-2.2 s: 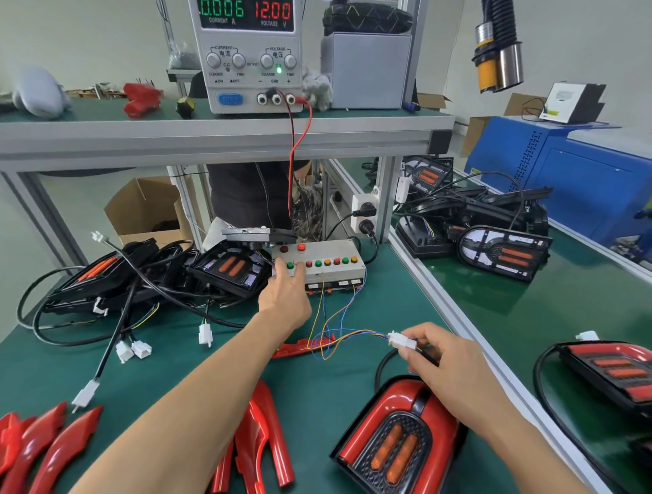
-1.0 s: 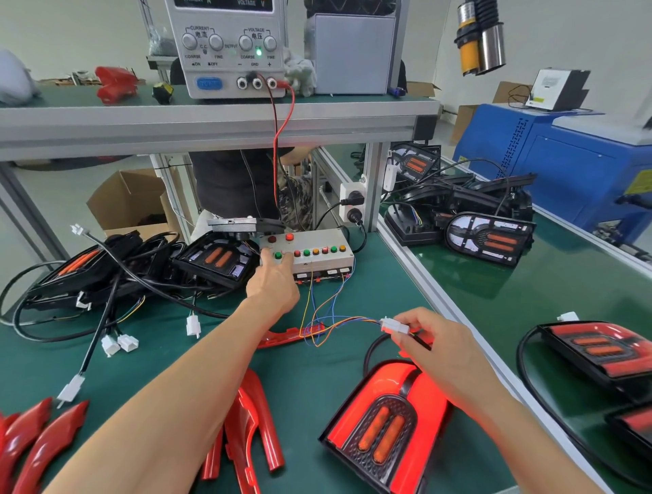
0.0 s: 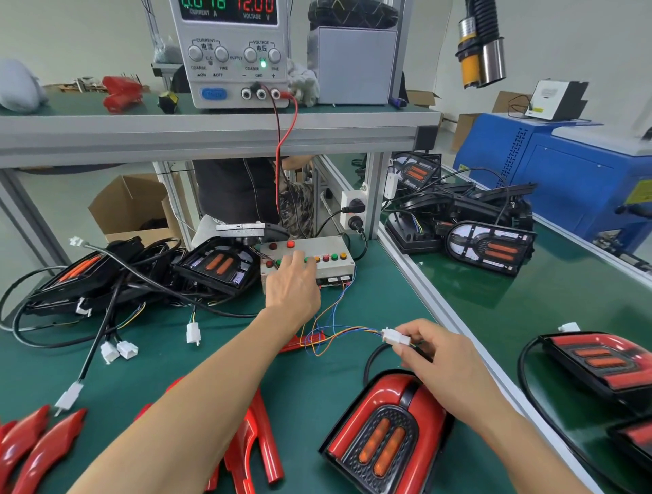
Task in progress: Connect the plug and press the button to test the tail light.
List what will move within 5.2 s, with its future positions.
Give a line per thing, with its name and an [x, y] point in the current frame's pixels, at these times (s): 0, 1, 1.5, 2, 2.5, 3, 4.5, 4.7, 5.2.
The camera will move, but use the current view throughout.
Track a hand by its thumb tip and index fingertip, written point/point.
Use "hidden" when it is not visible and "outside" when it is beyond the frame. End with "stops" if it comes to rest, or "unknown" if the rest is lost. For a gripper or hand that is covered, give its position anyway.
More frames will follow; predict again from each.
white test plug with coloured wires: [393, 337] [394, 338] [394, 338] [394, 339] [393, 338] [383, 337] [328, 387] [351, 387] [357, 373]
left hand: [310, 280]/[307, 262] [332, 277]/[332, 253] [324, 282]/[331, 254] [326, 284]/[331, 254] [324, 286]/[331, 254] [380, 346]/[380, 338] [333, 386]/[329, 381] [356, 387]/[344, 388] [378, 400]/[349, 424]
right hand: [394, 347]/[392, 339] [394, 347]/[394, 340] [394, 345]/[393, 342] [394, 346]/[395, 343] [394, 347]/[393, 342] [386, 348]/[385, 341] [387, 347]/[386, 344] [389, 348]/[378, 337] [413, 366]/[414, 352]

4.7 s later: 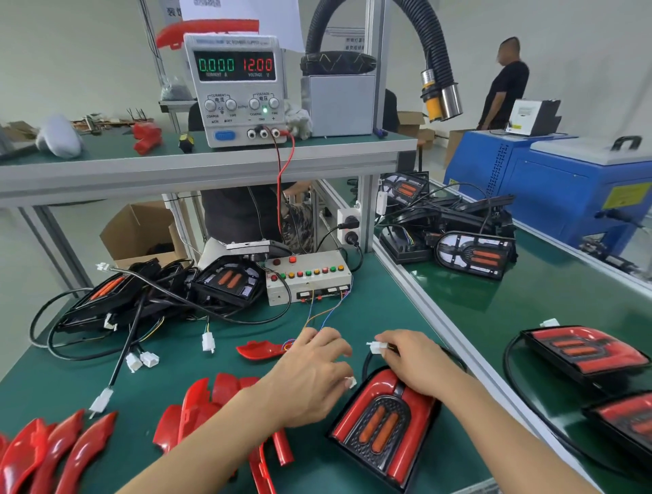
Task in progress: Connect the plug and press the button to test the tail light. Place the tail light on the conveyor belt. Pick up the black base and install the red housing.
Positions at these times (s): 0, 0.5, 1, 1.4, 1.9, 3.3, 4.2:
red and black tail light: [385, 424] [389, 429] [414, 428] [470, 315] [500, 305] stops
white test plug with coloured wires: [350, 382] [357, 370] [357, 370] [357, 370] [357, 370] [357, 370] hidden
left hand: [354, 378]/[344, 381] [374, 391]/[350, 414] [388, 391]/[367, 414] [418, 325]/[425, 330] [420, 372]/[430, 377] unknown
right hand: [384, 347]/[374, 338] [403, 358]/[404, 346] [439, 465]/[443, 455] [483, 334]/[477, 348] [505, 310]/[506, 322] unknown

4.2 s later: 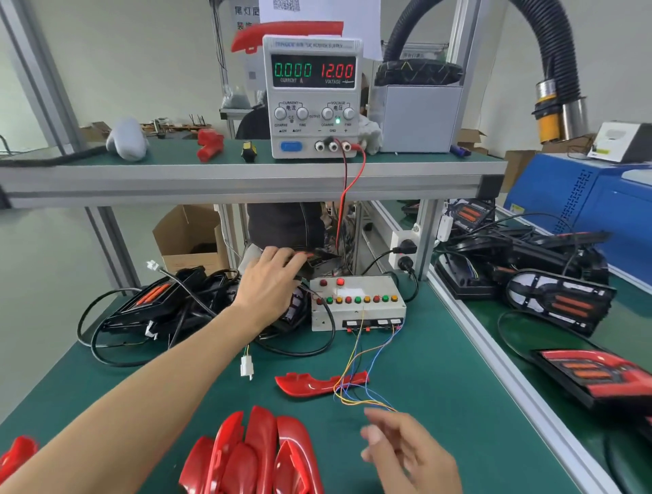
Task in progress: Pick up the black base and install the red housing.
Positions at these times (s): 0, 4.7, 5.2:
curved red housing: [316, 385] [330, 492] [332, 492]

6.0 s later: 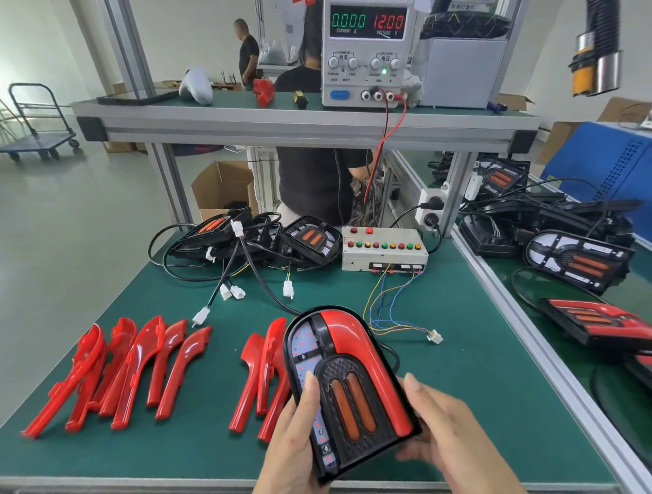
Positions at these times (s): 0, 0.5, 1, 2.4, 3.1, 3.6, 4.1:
black tail light base with cable: [346, 392] [347, 395] [355, 408] [352, 405] [350, 404] [352, 396] [351, 398]
left hand: [331, 371]/[348, 370] [334, 378]/[332, 363] [344, 346]/[345, 339] [333, 351]/[330, 340] [344, 355]/[329, 338] [340, 347]/[329, 338] [339, 348]/[329, 339]
right hand: [400, 371]/[369, 384] [384, 395]/[375, 385] [394, 423]/[383, 396] [380, 389]/[371, 367] [384, 392]/[368, 371] [400, 387]/[379, 351] [395, 389]/[379, 359]

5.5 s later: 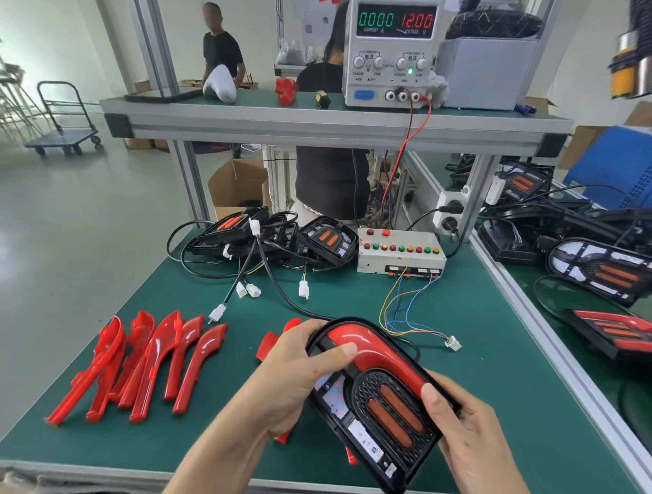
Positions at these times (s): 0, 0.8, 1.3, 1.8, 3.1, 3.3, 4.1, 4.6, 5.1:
black tail light base with cable: [379, 402] [403, 400] [400, 401] [382, 392] [387, 402] [386, 400] [386, 404] [396, 378] [411, 375]
curved red housing: [387, 356] [416, 354] [414, 356] [401, 351] [407, 362] [407, 360] [407, 357] [417, 345] [431, 341]
curved red housing: [197, 365] [189, 363] [186, 363] [317, 366] [358, 392] [355, 393] [359, 407] [369, 395] [383, 386]
left hand: [362, 351]/[352, 336] [241, 329]/[229, 328] [189, 361]/[188, 353] [325, 370]/[311, 379] [371, 380]/[355, 341] [362, 376]/[352, 341] [371, 388]/[364, 343] [373, 374]/[359, 336] [401, 395]/[367, 336]
right hand: [421, 388]/[408, 365] [417, 390]/[408, 390] [417, 385]/[412, 374] [402, 382]/[395, 381] [412, 390]/[394, 385] [405, 384]/[393, 380] [412, 382]/[395, 376] [438, 435]/[437, 408] [414, 426]/[390, 420]

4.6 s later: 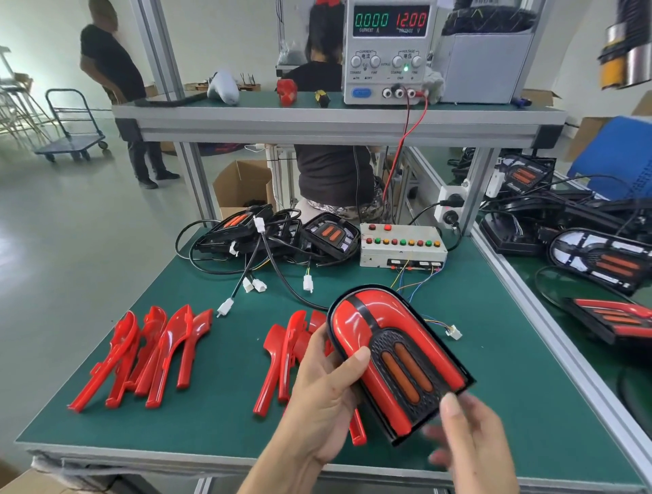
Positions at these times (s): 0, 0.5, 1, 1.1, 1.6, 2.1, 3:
black tail light base with cable: [395, 362] [410, 358] [407, 362] [407, 363] [406, 362] [398, 363] [404, 364]
curved red housing: [416, 331] [428, 326] [425, 331] stops
curved red housing: [369, 375] [381, 366] [377, 373] [376, 374] stops
left hand: [373, 357]/[360, 323] [399, 375]/[367, 323] [371, 341]/[372, 321] [371, 343]/[372, 321] [365, 338]/[372, 319] [359, 335]/[365, 323] [362, 334]/[367, 325]
right hand: [435, 413]/[437, 391] [412, 405]/[390, 401] [398, 418]/[385, 400] [397, 421]/[385, 401] [394, 420]/[384, 407] [388, 412]/[383, 403] [395, 420]/[392, 406]

